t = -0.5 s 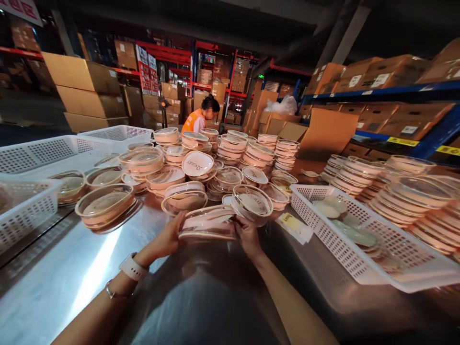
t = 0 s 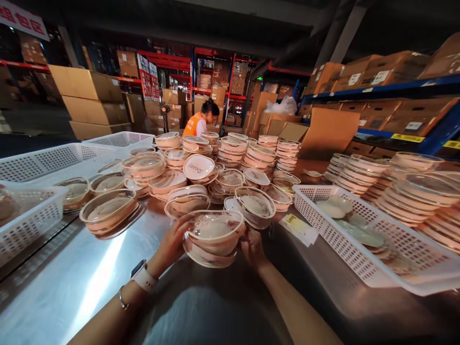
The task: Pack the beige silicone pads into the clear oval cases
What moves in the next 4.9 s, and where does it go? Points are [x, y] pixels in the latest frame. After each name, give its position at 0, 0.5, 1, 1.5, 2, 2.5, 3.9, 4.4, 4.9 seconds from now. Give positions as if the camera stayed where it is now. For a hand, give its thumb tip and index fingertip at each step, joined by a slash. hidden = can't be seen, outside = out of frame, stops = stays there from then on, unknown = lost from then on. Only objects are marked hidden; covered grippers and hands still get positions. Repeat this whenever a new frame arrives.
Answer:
clear oval case with beige trim: [213, 235] [204, 237] [193, 239] [199, 239] [201, 240] [191, 227] [203, 240] [205, 244] [208, 250]
beige silicone pad pair: [211, 255] [229, 267] stops
oval printed paper insert: [213, 226] [204, 232] [193, 239] [199, 239] [202, 240] [192, 227] [204, 239] [228, 209] [212, 244]
right hand: [234, 236]/[227, 229] [241, 228]/[236, 214] [217, 250]/[215, 247] [221, 240]/[214, 236] unknown

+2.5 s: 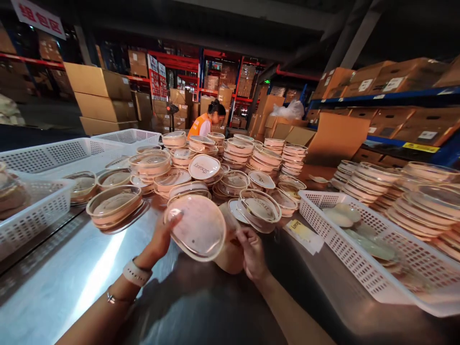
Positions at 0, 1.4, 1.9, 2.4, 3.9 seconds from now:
clear oval case with beige trim: [195, 227] [207, 241] [210, 246] [213, 251] [196, 237]
oval printed paper insert: [197, 227] [209, 240] [234, 211] [218, 245] [200, 237]
left hand: [181, 212]/[183, 203] [194, 222]/[192, 208] unknown
right hand: [240, 229]/[239, 235] [223, 242]/[228, 250] [247, 221]/[247, 227] unknown

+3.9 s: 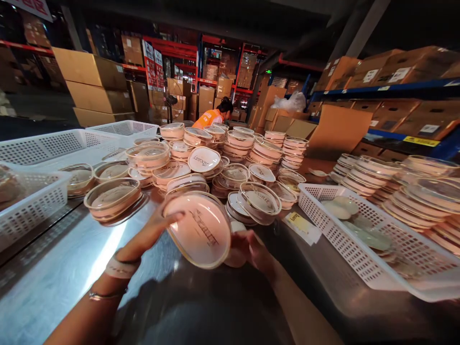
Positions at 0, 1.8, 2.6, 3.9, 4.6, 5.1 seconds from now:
clear oval case with beige trim: [197, 229] [122, 227] [122, 227] [122, 227] [176, 220] [198, 214]
beige silicone pad pair: [236, 249] [215, 256] [212, 251] [212, 228] [236, 217] [240, 216]
oval printed paper insert: [201, 229] [123, 223] [123, 223] [123, 223] [178, 213] [197, 220]
small yellow and white packet: hidden [232, 204] [242, 207] [198, 210] hidden hidden
left hand: [183, 213]/[184, 199] [200, 222]/[223, 231] [197, 219]/[218, 226] unknown
right hand: [252, 227]/[225, 237] [227, 232]/[224, 233] [250, 214]/[248, 214] [217, 244]/[214, 222] [251, 218]/[230, 216] [250, 216]/[237, 213]

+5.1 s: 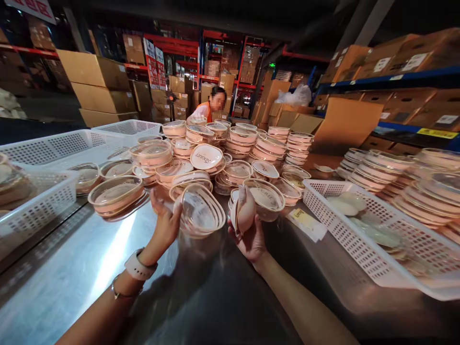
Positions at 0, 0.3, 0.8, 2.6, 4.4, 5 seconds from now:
clear oval case with beige trim: [201, 211] [209, 219] [203, 221] [226, 221] [227, 221] [214, 221]
beige silicone pad pair: [242, 213] [245, 215] [242, 228] hidden hidden hidden
oval printed paper insert: [200, 217] [212, 221] [203, 224] [225, 226] [227, 231] hidden
left hand: [181, 203]/[158, 184] [198, 234]/[211, 224] [202, 224]/[203, 212] [206, 223]/[209, 207] [216, 243]/[202, 211] [200, 224]/[203, 207]
right hand: [253, 213]/[240, 210] [256, 211]/[240, 210] [235, 235]/[243, 220] [234, 232]/[230, 243] [244, 221]/[228, 229] [240, 218]/[244, 233]

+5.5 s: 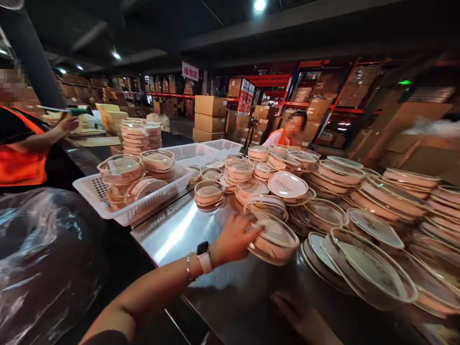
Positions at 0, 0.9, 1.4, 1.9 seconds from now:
clear oval case with beige trim: [272, 239] [119, 160] [82, 150] [99, 186]
left hand: [250, 241]/[263, 227] [117, 153]/[109, 155] [79, 161]/[74, 162] [103, 185]/[96, 181]

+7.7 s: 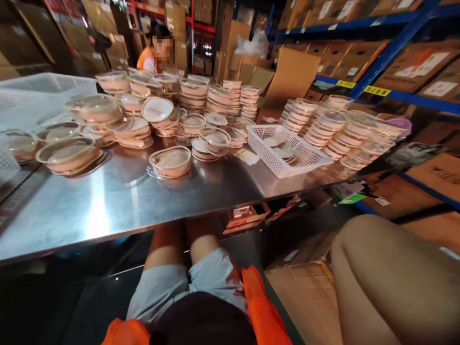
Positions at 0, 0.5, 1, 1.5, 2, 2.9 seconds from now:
clear oval case with beige trim: [170, 163] [170, 163] [175, 157] [173, 148] [179, 161] [175, 161]

